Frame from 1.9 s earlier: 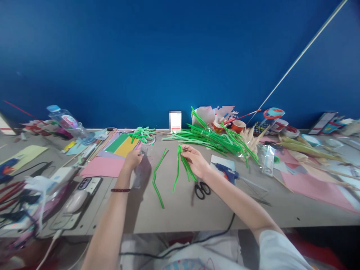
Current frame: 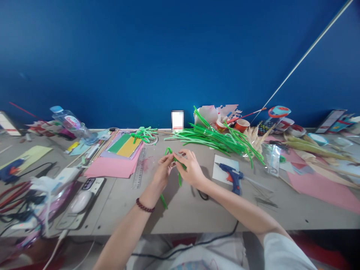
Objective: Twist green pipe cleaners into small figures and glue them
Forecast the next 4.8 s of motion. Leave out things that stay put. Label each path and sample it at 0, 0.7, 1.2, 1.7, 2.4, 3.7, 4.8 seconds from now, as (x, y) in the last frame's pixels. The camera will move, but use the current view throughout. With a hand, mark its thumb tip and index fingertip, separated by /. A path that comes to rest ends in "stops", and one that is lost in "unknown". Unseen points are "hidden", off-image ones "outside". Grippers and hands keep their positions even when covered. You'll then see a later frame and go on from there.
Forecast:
bunch of folded green pipe cleaners: (177, 164) (170, 170) (168, 170) (168, 169) stops
long green pipe cleaner: (162, 197) (162, 197) (158, 187) (158, 186) hidden (175, 178) (171, 161)
left hand: (174, 156)/(173, 156) (164, 159)/(164, 159) (164, 158)/(165, 159) (166, 156)/(165, 159) (165, 154)/(165, 156) (173, 157)/(172, 154) (167, 155)/(169, 156)
right hand: (179, 162)/(172, 155) (161, 157)/(162, 158) (164, 157)/(167, 158) unknown

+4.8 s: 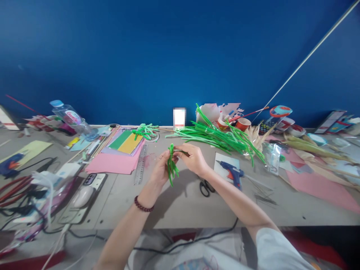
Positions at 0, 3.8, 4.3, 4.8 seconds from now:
bunch of folded green pipe cleaners: (172, 163) (180, 169) (179, 164) (178, 162)
long green pipe cleaner: (187, 154) (219, 171) (221, 168) (219, 166)
left hand: (170, 151)/(171, 153) (184, 157)/(182, 158) (183, 156)/(181, 158) (181, 155)/(180, 158)

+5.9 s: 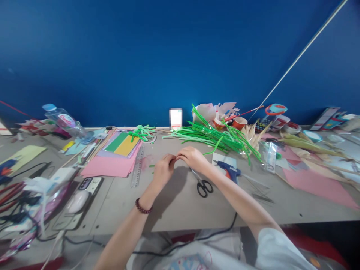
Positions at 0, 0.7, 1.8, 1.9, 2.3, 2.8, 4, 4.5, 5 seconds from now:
bunch of folded green pipe cleaners: (166, 162) (169, 163) (170, 162) (170, 162) (170, 159) (173, 164) (172, 168) stops
long green pipe cleaner: (207, 154) (191, 164) (197, 162) (197, 162) (188, 156) (191, 153) stops
left hand: (177, 159)/(177, 161) (182, 164)/(182, 168) (178, 162)/(180, 156) (177, 162)/(181, 157) (174, 158)/(175, 157) (175, 156)/(175, 158) (176, 156)/(176, 159) (174, 156)/(174, 158) (178, 157)/(178, 158)
right hand: (178, 156)/(177, 159) (183, 162)/(185, 165) (181, 156)/(180, 157) (181, 156)/(179, 157) (181, 157)/(179, 157) (179, 151)/(178, 153) (178, 155)/(178, 157) (175, 159)/(174, 146) (175, 155)/(178, 155)

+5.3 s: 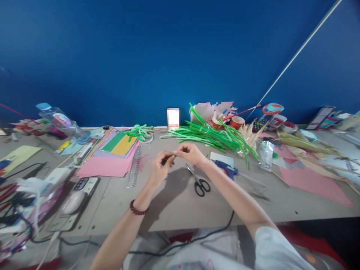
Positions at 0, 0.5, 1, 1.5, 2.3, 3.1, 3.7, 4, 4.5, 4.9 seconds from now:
bunch of folded green pipe cleaners: (166, 161) (165, 167) (166, 165) (166, 162) (167, 169) (169, 170) (169, 166) (166, 170) stops
long green pipe cleaner: (188, 154) (186, 154) (186, 152) (186, 154) (184, 161) (185, 169) (183, 166) (181, 167) stops
left hand: (176, 158)/(176, 158) (172, 156)/(172, 159) (170, 155)/(169, 152) (170, 158)/(173, 157) (170, 157)/(168, 159) (170, 160)/(170, 163) (174, 157)/(173, 156) (170, 157)/(171, 161) stops
right hand: (174, 154)/(178, 155) (174, 156)/(174, 157) (173, 155)/(175, 155) (173, 155)/(174, 156) (173, 155)/(168, 156) (171, 157)/(170, 154) (173, 153)/(173, 153) (171, 155)/(172, 157) stops

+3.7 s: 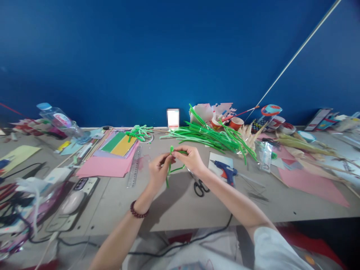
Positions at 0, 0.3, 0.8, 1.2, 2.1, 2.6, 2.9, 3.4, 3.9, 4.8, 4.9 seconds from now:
bunch of folded green pipe cleaners: (169, 167) (165, 170) (166, 170) (167, 170) (167, 172) (167, 169) (170, 170) (174, 159) (170, 167) (170, 155) (170, 156)
long green pipe cleaner: (183, 166) (181, 167) (181, 169) (181, 170) (183, 169) (186, 171) (189, 171) (192, 163) (185, 166) (188, 169) (188, 169)
left hand: (173, 157)/(173, 156) (169, 157)/(171, 161) (168, 157)/(171, 160) (168, 157)/(171, 161) (170, 156)/(172, 161) (170, 155)/(170, 159) (173, 156)/(173, 160) (179, 148)/(178, 154) (174, 159)/(171, 164) (176, 156)/(177, 157) (175, 156)/(175, 154)
right hand: (173, 153)/(173, 153) (171, 155)/(171, 157) (172, 154)/(172, 157) (172, 155)/(172, 156) (172, 153)/(173, 157) (173, 154)/(173, 156) (176, 155)/(178, 156) (181, 147)/(179, 146) (174, 155)/(173, 158) (177, 151)/(176, 153) (177, 151)/(177, 153)

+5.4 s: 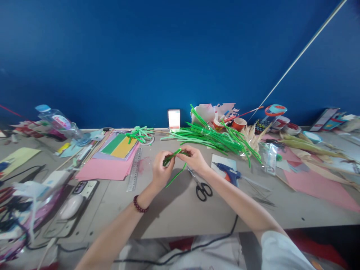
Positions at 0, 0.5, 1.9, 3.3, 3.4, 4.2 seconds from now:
bunch of folded green pipe cleaners: (169, 158) (171, 159) (170, 172) (172, 170) (172, 170) (170, 174)
long green pipe cleaner: (184, 167) (183, 164) (174, 168) (190, 173) (191, 174) (190, 179)

